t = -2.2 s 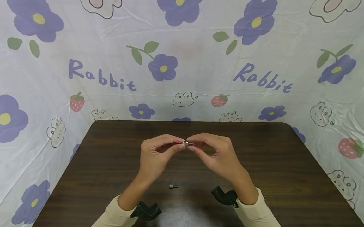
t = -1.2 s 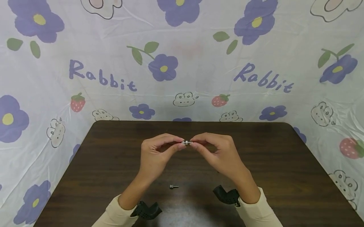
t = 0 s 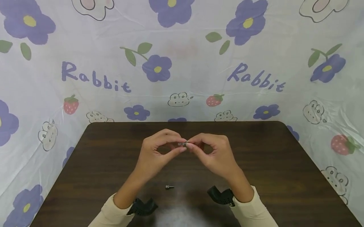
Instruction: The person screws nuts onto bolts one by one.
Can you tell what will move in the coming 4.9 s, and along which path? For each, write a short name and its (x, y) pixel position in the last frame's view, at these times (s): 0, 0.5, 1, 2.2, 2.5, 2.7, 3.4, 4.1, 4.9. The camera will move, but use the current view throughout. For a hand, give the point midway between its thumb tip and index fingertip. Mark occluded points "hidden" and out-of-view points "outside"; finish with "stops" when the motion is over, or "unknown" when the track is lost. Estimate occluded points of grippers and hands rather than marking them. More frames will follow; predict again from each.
left hand: (187, 143) (182, 141) (183, 140) (183, 136) (185, 143) (185, 143) (184, 143) (183, 143) (180, 139)

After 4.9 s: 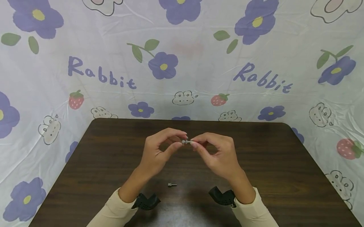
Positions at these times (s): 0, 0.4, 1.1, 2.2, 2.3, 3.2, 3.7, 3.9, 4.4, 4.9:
silver bolt: (187, 142) (187, 142) (188, 141) (187, 140) (186, 141) (186, 142) (186, 141) (187, 140) (183, 143) (173, 150)
silver hex nut: (185, 142) (186, 142) (186, 141) (186, 140) (185, 141) (185, 142) (185, 141) (186, 140) (181, 143) (172, 150)
left hand: (186, 138) (188, 141) (188, 138) (189, 139) (189, 140) (189, 141) (185, 138) (188, 138) (183, 141) (176, 146)
right hand: (193, 142) (193, 141) (194, 141) (194, 141) (193, 141) (194, 141) (194, 141) (194, 140) (188, 142) (180, 148)

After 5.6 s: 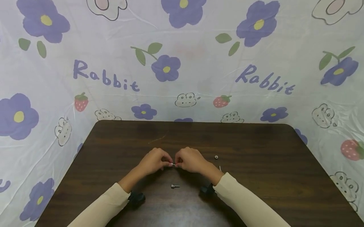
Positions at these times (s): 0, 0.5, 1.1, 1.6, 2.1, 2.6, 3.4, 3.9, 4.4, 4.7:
left hand: (176, 160) (176, 163) (177, 160) (187, 156) (200, 157) (211, 164) (219, 166) (216, 163) (214, 164) (213, 162)
right hand: (179, 161) (179, 163) (181, 160) (194, 155) (209, 159) (218, 155) stops

